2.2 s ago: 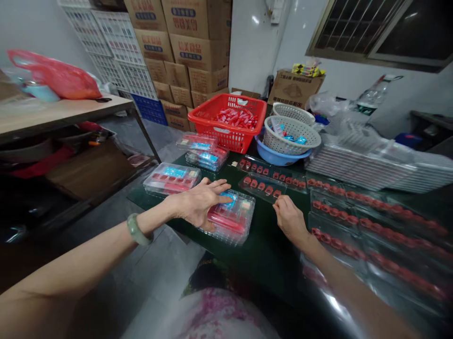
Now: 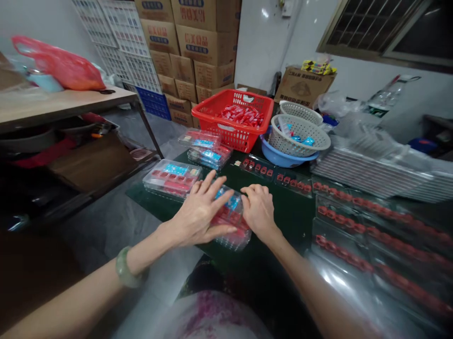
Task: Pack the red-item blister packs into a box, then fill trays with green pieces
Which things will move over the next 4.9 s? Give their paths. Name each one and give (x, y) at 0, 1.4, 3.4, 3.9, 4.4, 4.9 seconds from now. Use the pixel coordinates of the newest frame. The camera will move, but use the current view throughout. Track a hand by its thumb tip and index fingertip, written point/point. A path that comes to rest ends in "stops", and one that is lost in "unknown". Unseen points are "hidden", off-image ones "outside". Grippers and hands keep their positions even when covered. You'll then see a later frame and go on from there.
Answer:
clear blister lid with red pieces: (294, 184) (285, 187) (271, 198) hidden hidden hidden
left hand: (230, 222)/(231, 193) (146, 159)/(145, 149) unknown
right hand: (245, 197)/(240, 193) (291, 198)/(296, 204) (274, 209)/(273, 210) (255, 189)/(255, 185) (195, 174)/(199, 169) (187, 172)/(194, 175)

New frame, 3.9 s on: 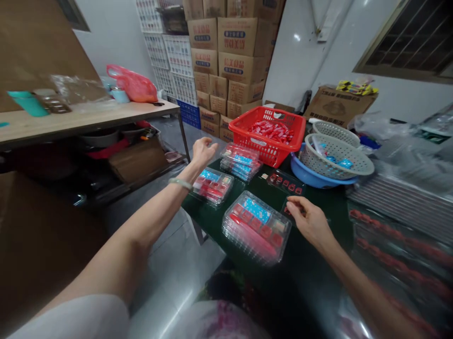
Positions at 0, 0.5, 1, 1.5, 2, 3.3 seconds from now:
filled red and blue blister pack: (212, 183) (208, 183) (205, 183) (204, 181) (204, 169) (260, 219)
left hand: (215, 145)/(212, 142) (199, 174)/(194, 178) (198, 173)/(190, 182) (197, 170)/(191, 178) (197, 162)/(195, 164) (205, 200)/(223, 176)
right hand: (289, 204)/(288, 200) (230, 180)/(233, 176) (221, 178)/(226, 181) (221, 175)/(223, 179) (228, 171)/(230, 172) (286, 222)/(291, 219)

